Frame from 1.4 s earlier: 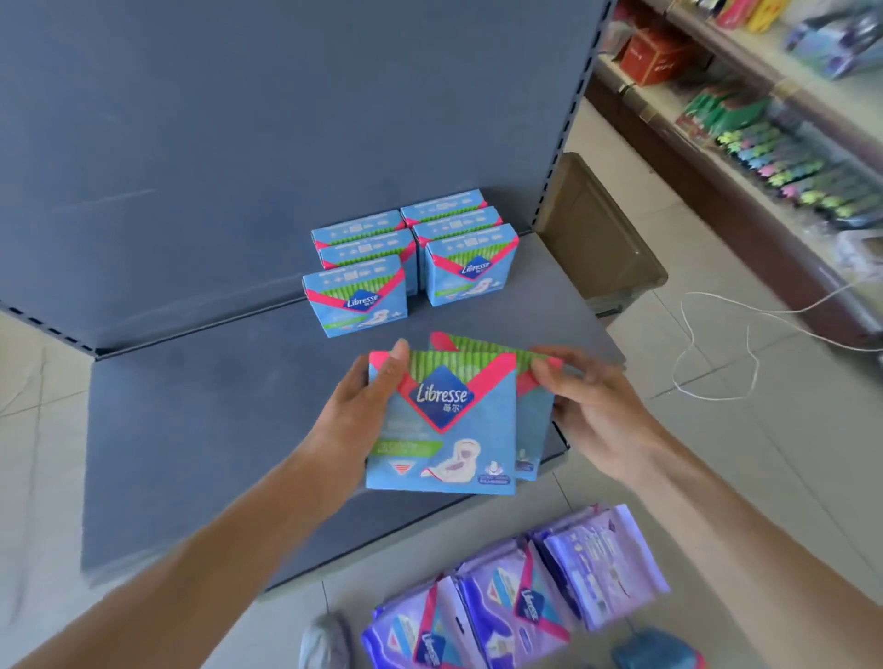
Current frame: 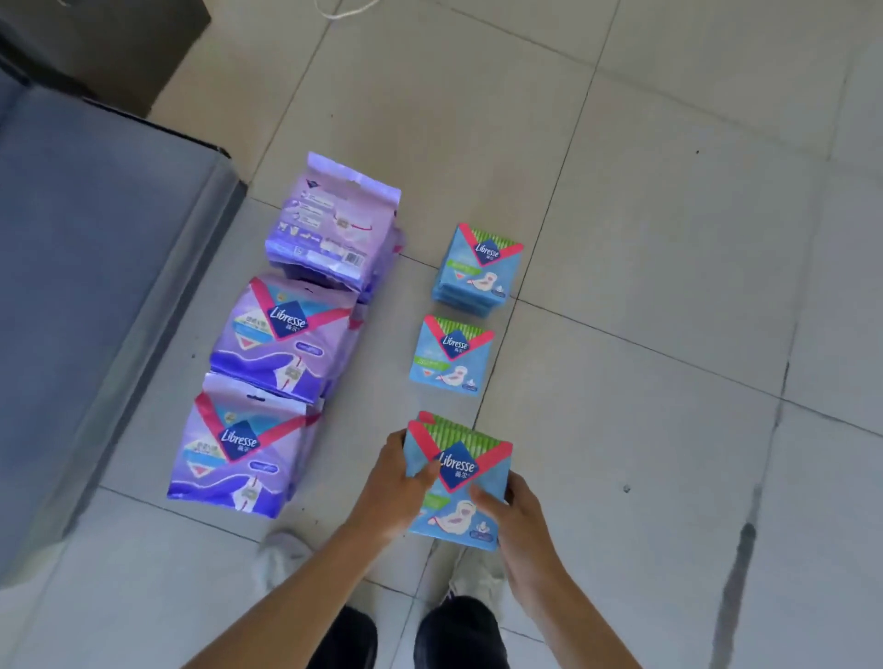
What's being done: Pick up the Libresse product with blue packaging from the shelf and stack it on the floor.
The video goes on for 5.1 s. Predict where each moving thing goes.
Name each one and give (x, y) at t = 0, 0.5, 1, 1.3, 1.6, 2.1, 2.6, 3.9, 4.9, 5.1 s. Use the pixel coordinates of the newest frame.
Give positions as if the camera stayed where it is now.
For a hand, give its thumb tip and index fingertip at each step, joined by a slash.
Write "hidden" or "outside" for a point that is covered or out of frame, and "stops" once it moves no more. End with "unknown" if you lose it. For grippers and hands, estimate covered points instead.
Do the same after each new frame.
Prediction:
blue Libresse pack: (458, 483) (431, 448) (433, 439) stops
blue Libresse pack: outside outside outside outside outside outside outside outside (112, 183) (345, 305)
blue Libresse pack: outside outside outside outside outside outside outside outside (149, 230) hidden
left hand: (441, 463)/(425, 442) (424, 435)/(408, 424) (425, 429)/(401, 412) (405, 419)/(393, 401) (272, 302)/(277, 289) unknown
right hand: (465, 492)/(468, 472) (433, 459)/(445, 444) (438, 449)/(449, 436) (455, 444)/(463, 423) (369, 324)/(366, 281) outside outside outside unknown

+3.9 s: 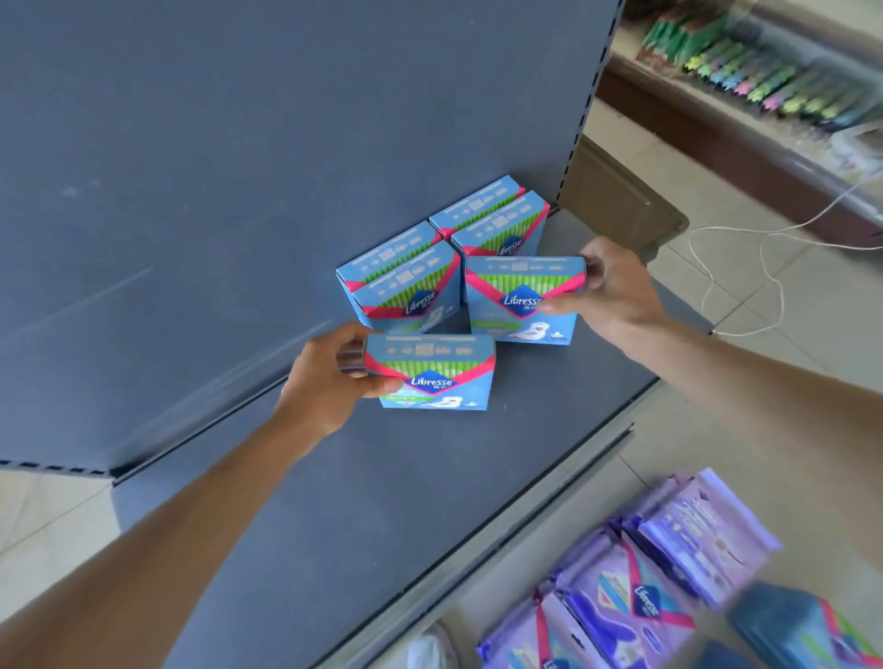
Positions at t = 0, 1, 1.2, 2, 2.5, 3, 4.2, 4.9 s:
blue Libresse pack: (430, 372) outside outside outside outside outside hidden hidden
blue Libresse pack: (524, 299) outside hidden hidden hidden hidden hidden hidden
left hand: (398, 387)/(391, 347) outside outside outside outside outside (768, 526)/(729, 499) (467, 402)/(459, 383)
right hand: (536, 313)/(571, 279) outside outside outside outside outside outside (726, 409)/(724, 375)

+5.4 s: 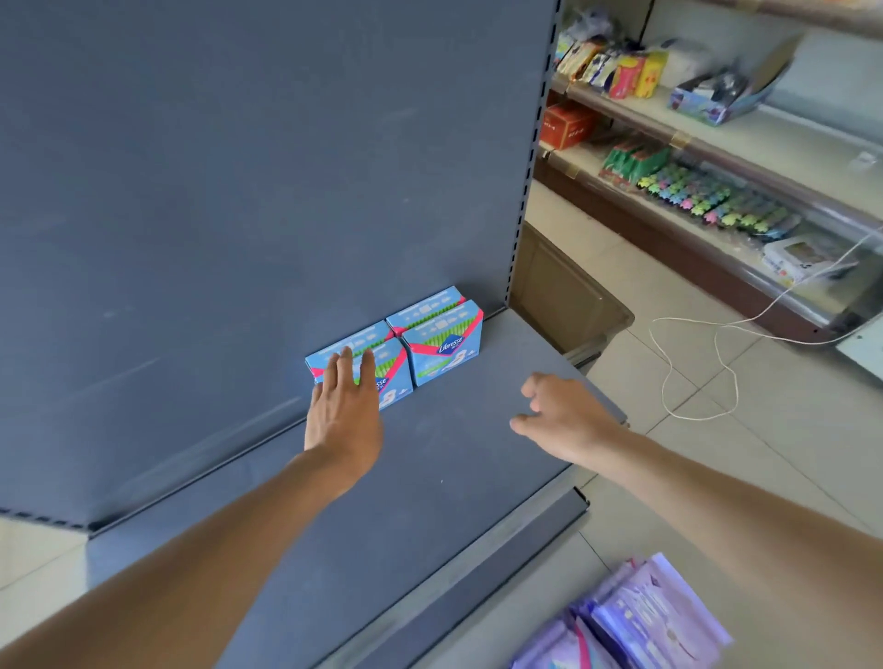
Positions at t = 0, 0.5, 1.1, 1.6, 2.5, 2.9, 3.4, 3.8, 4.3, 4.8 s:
blue Libresse pack: (378, 375) (393, 404) (390, 437) (439, 463) (807, 642) outside outside outside outside outside
blue Libresse pack: (444, 342) (438, 343) (434, 369) (466, 396) hidden hidden hidden hidden hidden hidden
left hand: (363, 411)/(361, 343) (356, 436)/(367, 393) (358, 449)/(374, 421) (443, 447)/(442, 422) (803, 593)/(747, 571) outside outside outside outside outside
right hand: (513, 417)/(528, 399) (471, 355)/(469, 322) (477, 372)/(448, 326) (470, 396)/(463, 381) (827, 623)/(797, 606) outside outside outside outside outside

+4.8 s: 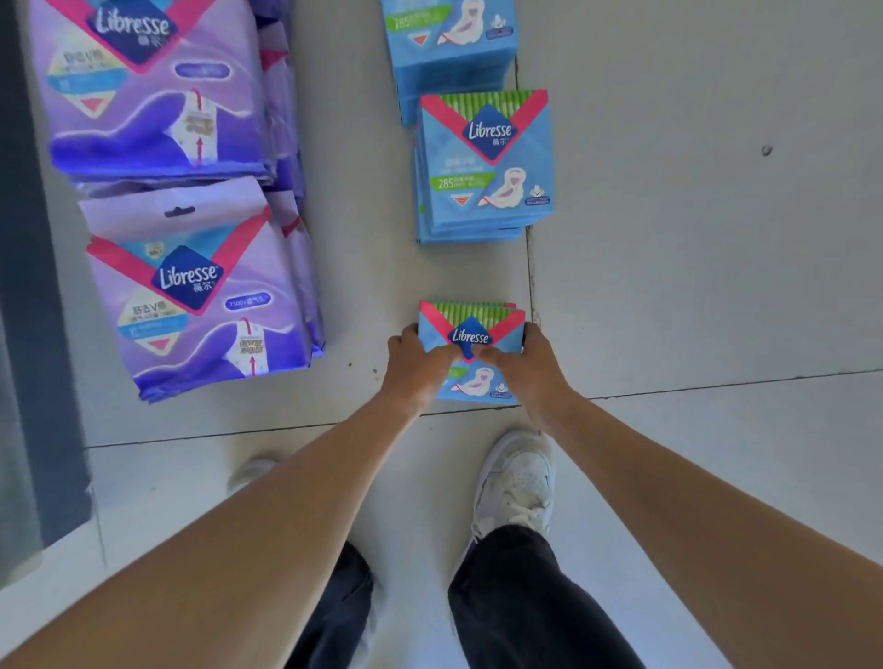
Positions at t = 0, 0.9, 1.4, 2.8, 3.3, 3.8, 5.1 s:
blue Libresse pack: (470, 353) (451, 366) stops
left hand: (473, 356)/(445, 342) outside unknown
right hand: (466, 353)/(485, 334) outside unknown

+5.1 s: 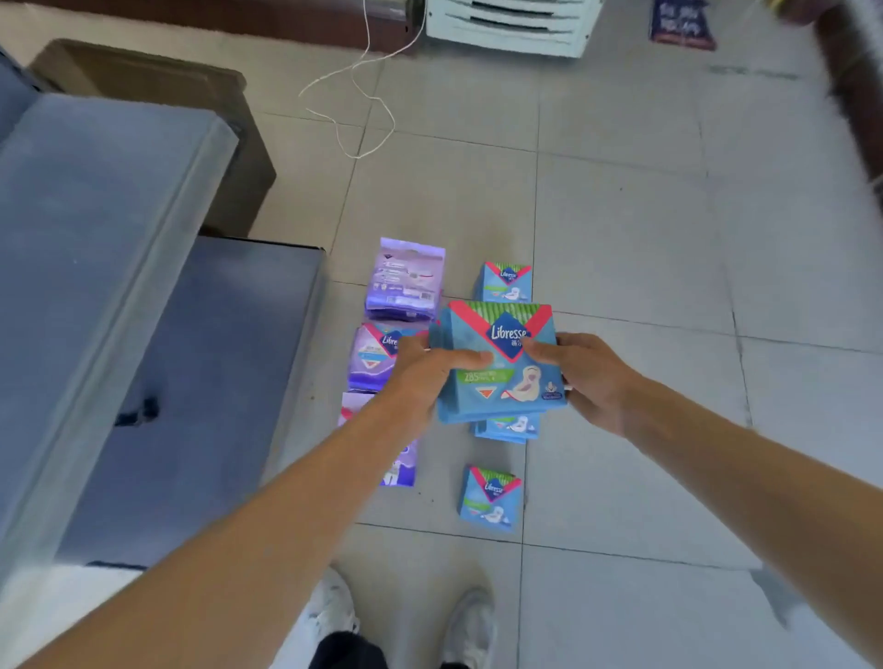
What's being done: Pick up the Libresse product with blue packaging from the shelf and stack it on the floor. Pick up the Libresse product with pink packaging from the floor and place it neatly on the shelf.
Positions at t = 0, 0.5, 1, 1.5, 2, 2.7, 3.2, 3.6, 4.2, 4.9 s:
blue Libresse pack: (504, 359) (512, 485) (500, 497) stops
left hand: (493, 367)/(477, 349) (509, 468)/(488, 463) (488, 480)/(471, 476) (480, 466)/(460, 459) (410, 364)/(404, 340) (298, 356)/(286, 328) (283, 305)/(279, 285) (302, 213)/(290, 200) (326, 208)/(314, 197) (327, 297)/(314, 285)
right hand: (516, 348)/(511, 351) (512, 482)/(530, 478) (499, 498)/(511, 491) (510, 478)/(536, 466) (457, 351)/(462, 318) (407, 401)/(447, 357) (430, 364)/(468, 320) (446, 225)/(465, 195) (499, 220)/(506, 207) (366, 289)/(377, 265)

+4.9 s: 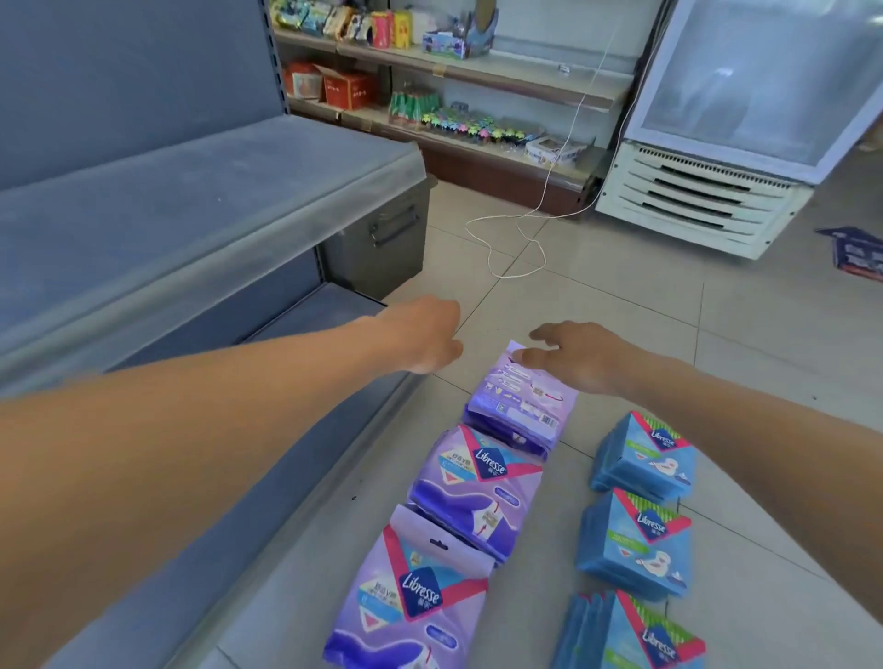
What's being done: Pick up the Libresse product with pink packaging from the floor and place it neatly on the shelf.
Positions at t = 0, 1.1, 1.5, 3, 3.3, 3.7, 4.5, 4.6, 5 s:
purple-pink Libresse bag: (411, 596) (406, 618) (410, 612) hidden outside hidden hidden hidden hidden
left hand: (458, 340)/(445, 325) (402, 557)/(358, 523) (405, 605)/(379, 586) outside outside outside (252, 381)/(235, 329) (351, 407)/(328, 358) (413, 505)/(394, 521)
right hand: (512, 349)/(529, 334) (462, 596)/(482, 600) (427, 628)/(445, 629) outside outside outside (318, 428)/(360, 391) (404, 457)/(429, 414) (476, 589)/(486, 611)

